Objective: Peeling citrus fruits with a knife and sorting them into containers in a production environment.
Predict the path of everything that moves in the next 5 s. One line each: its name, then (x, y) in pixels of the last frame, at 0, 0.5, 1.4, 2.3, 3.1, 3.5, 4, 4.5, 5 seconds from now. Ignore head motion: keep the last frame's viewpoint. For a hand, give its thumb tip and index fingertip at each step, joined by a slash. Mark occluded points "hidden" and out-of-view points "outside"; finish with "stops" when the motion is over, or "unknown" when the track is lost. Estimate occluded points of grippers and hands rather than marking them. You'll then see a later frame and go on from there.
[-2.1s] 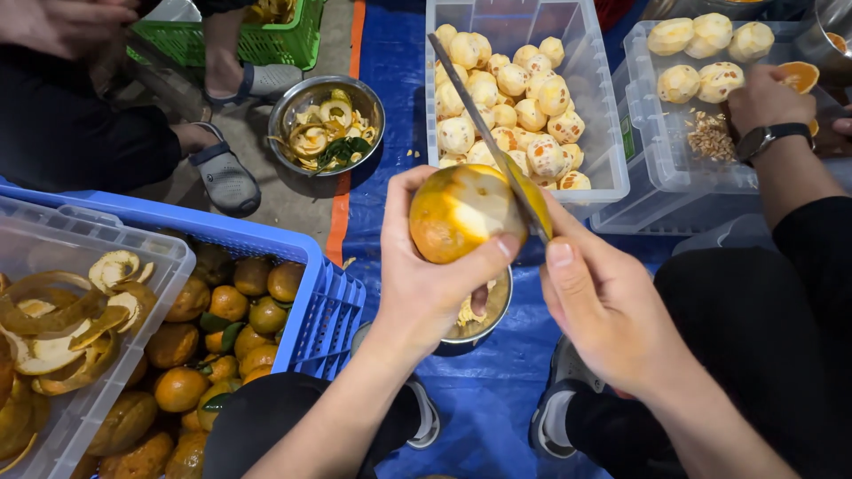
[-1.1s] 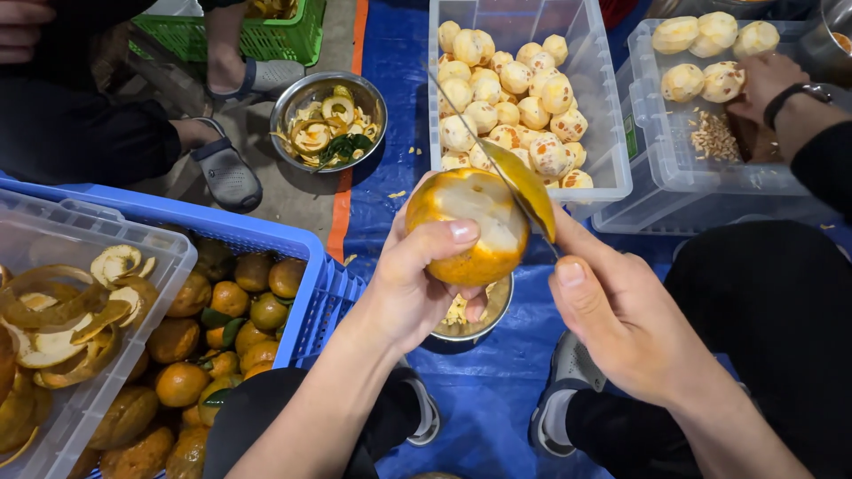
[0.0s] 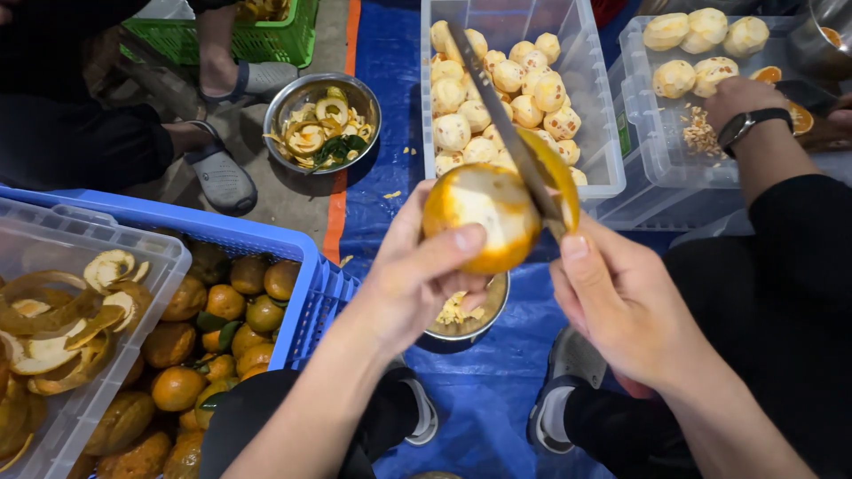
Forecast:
orange citrus fruit: (482, 218) (448, 209) (476, 209) (459, 227) (460, 234) (462, 253) (474, 227) (459, 234) (458, 253)
large knife with reddish handle: (526, 166) (508, 195) (517, 162) (463, 194) (402, 145) (400, 159) (434, 118) (389, 141) (493, 227)
long spiral strip of peel: (555, 176) (498, 178) (521, 169) (469, 234) (460, 260) (459, 279) (485, 240) (452, 260) (436, 273)
left hand: (493, 248)/(484, 198) (499, 248)/(431, 185) (485, 226)/(480, 190) (467, 236)/(449, 215) (453, 240)/(496, 272) (457, 254)/(493, 242) (461, 241)/(462, 227) (471, 249)/(473, 237) (472, 244)/(476, 228)
right hand: (569, 243)/(571, 291) (552, 266)/(537, 191) (564, 249)/(558, 175) (528, 294)/(539, 190) (542, 299)/(546, 199) (549, 307)/(538, 204) (563, 277)/(551, 187) (549, 289)/(545, 191) (559, 299)/(545, 202)

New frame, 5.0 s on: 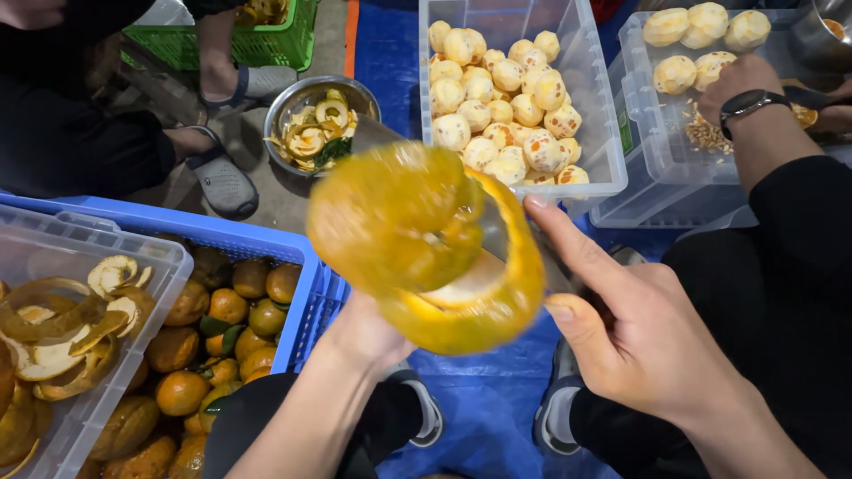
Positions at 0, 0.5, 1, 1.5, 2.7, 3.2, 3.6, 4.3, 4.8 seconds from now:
orange citrus fruit: (455, 253) (482, 277) (469, 249) (447, 239) (483, 260) (480, 243) (460, 230) (468, 242) (479, 251)
large knife with reddish handle: (490, 226) (486, 226) (500, 192) (477, 196) (505, 202) (500, 202) (482, 214) (491, 222) (504, 208)
long spiral strip of peel: (433, 273) (486, 333) (479, 296) (456, 292) (528, 375) (528, 356) (514, 363) (550, 382) (583, 398)
left hand: (469, 244)/(473, 227) (470, 237)/(472, 218) (490, 254)/(496, 198) (493, 271)/(491, 198) (474, 288)/(491, 215) (465, 227)/(479, 190) (424, 195)/(467, 187) (476, 235)/(465, 160) (493, 281)/(499, 202)
right hand: (557, 299)/(542, 200) (573, 300)/(541, 207) (567, 279)/(556, 185) (556, 284)/(550, 189) (579, 294)/(535, 206) (556, 293)/(544, 192) (575, 293)/(549, 197) (566, 300)/(552, 202) (564, 298)/(544, 199)

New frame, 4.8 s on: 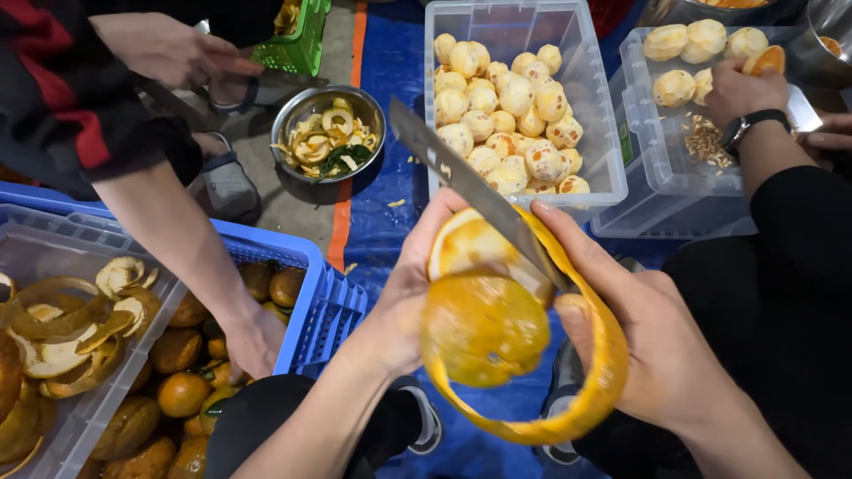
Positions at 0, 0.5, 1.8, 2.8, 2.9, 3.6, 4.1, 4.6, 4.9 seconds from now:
orange citrus fruit: (479, 255) (483, 274) (473, 246) (487, 273) (488, 274) (485, 244) (486, 244) (492, 251) (485, 252)
large knife with reddish handle: (503, 216) (499, 228) (484, 226) (506, 221) (506, 221) (504, 203) (507, 197) (519, 190) (525, 204)
long spiral strip of peel: (579, 399) (590, 395) (571, 373) (625, 419) (629, 422) (599, 398) (593, 391) (603, 405) (629, 418)
left hand: (492, 284)/(499, 210) (492, 301)/(508, 211) (488, 247)/(483, 207) (499, 299)/(518, 211) (499, 303)/(520, 220) (479, 219)/(500, 227) (482, 228)/(495, 224) (493, 247)/(501, 231) (484, 246)/(493, 234)
right hand: (560, 302)/(542, 207) (563, 311)/(534, 221) (542, 309)/(550, 202) (564, 305)/(540, 215) (566, 304)/(538, 217) (551, 284)/(546, 198) (546, 293)/(549, 198) (563, 280)/(550, 199) (574, 289)/(553, 207)

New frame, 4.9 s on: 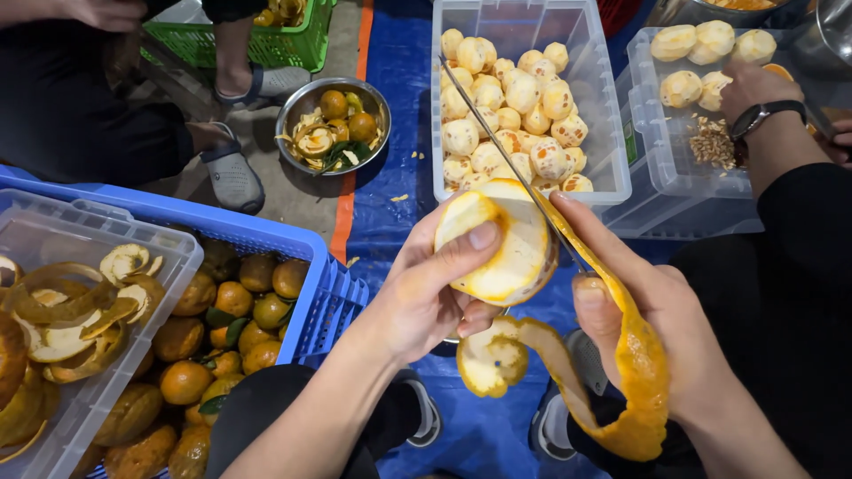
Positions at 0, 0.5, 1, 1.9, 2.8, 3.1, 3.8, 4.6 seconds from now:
orange citrus fruit: (495, 246) (495, 249) (476, 232) (491, 224) (491, 246) (504, 256) (510, 236) (486, 244)
large knife with reddish handle: (535, 200) (537, 187) (567, 192) (514, 195) (509, 210) (527, 199) (542, 185) (497, 224)
long spiral strip of peel: (635, 412) (626, 380) (573, 338) (563, 338) (573, 367) (610, 403) (617, 400) (601, 390)
left hand: (495, 240)/(503, 229) (482, 235)/(516, 245) (451, 199)/(492, 238) (462, 196)/(501, 198) (494, 225)/(503, 213) (506, 245)/(513, 221) (507, 235)/(516, 234) (503, 244)/(501, 223)
right hand: (583, 284)/(562, 203) (572, 294)/(560, 211) (609, 262)/(565, 256) (578, 287)/(563, 200) (551, 300)/(564, 197) (575, 291)/(563, 200) (575, 273)/(563, 194) (550, 309)/(559, 204)

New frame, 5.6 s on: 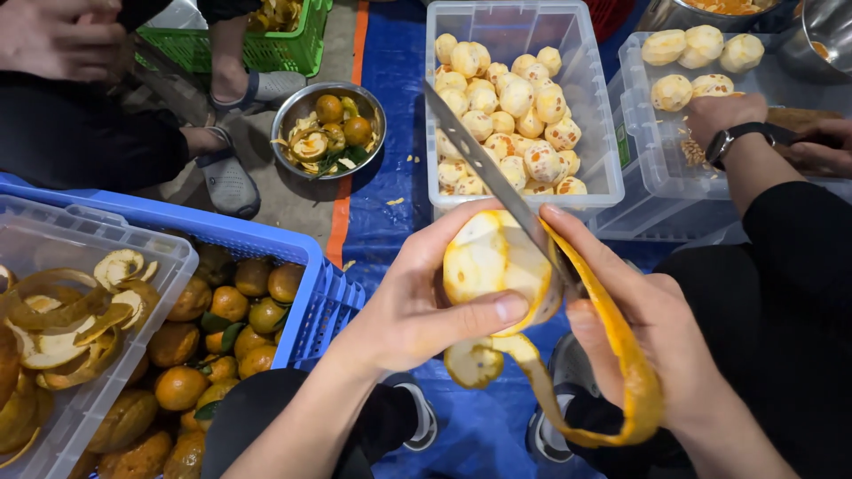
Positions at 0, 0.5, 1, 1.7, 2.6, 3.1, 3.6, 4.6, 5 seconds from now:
orange citrus fruit: (499, 270) (505, 251) (494, 251) (514, 273) (485, 264) (497, 274) (511, 265) stops
large knife with reddish handle: (519, 210) (519, 204) (507, 224) (526, 220) (491, 236) (507, 248) (513, 231) (519, 225) (523, 200)
long spiral strip of peel: (634, 406) (626, 386) (609, 392) (631, 408) (603, 393) (627, 409) (614, 403) (603, 413) (605, 407)
left hand: (515, 310)/(518, 216) (515, 263)/(525, 216) (512, 264)/(513, 221) (533, 324)/(531, 222) (515, 275)/(520, 239) (527, 329)/(529, 246) (532, 293)/(538, 241) (541, 308)/(533, 223) (539, 313)/(522, 211)
right hand: (574, 299)/(553, 213) (564, 287)/(552, 210) (554, 312)/(557, 208) (572, 301)/(557, 215) (543, 317)/(548, 215) (563, 319)/(541, 227) (560, 301)/(548, 215) (557, 300)/(554, 208) (566, 287)/(555, 205)

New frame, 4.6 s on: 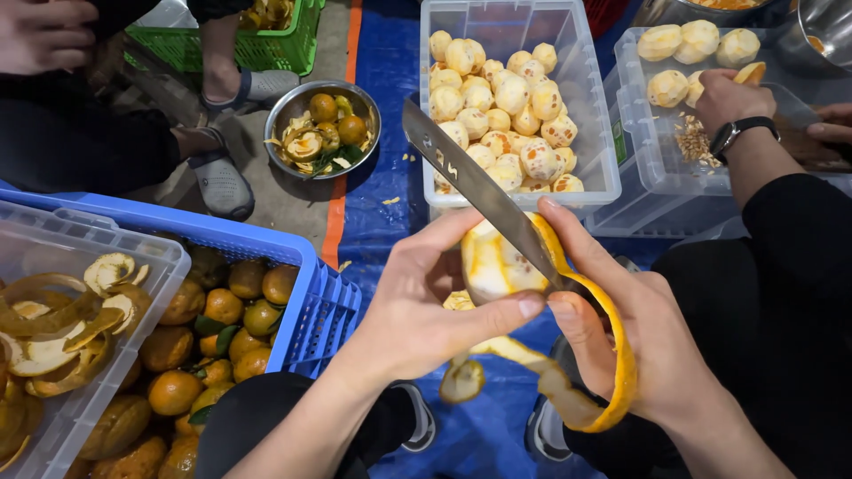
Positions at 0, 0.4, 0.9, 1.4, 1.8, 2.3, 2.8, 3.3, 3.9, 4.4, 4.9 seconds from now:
orange citrus fruit: (509, 263) (506, 260) (518, 250) (500, 262) (489, 250) (511, 254) (511, 251) (490, 246) (446, 215) (417, 202) (437, 236)
large knife with reddish handle: (513, 222) (517, 197) (553, 180) (500, 223) (493, 223) (525, 197) (531, 197) (580, 220) (580, 204) (545, 178) (173, 117)
long spiral strip of peel: (599, 412) (602, 405) (613, 406) (598, 406) (580, 422) (587, 393) (581, 422) (550, 396) (491, 355) (491, 355) hidden
short piece of orange peel: hidden hidden hidden hidden hidden hidden hidden (629, 231) (612, 208) (570, 201) (219, 121)
left hand: (535, 307)/(527, 220) (533, 312)/(516, 208) (536, 316)/(525, 204) (505, 255)/(513, 211) (515, 273)/(504, 201) (537, 300)/(504, 205) (540, 310)/(507, 207) (489, 264)/(495, 187) (414, 201)/(467, 196) (383, 173)/(436, 174) (434, 218)/(444, 224)
right hand: (552, 298)/(549, 204) (560, 285)/(549, 202) (591, 266)/(556, 196) (546, 295)/(541, 205) (545, 299)/(552, 203) (556, 286)/(555, 202) (568, 280)/(556, 201) (614, 217)/(621, 331) (596, 208)/(598, 258) (556, 211)/(561, 168) (197, 170)/(206, 104)

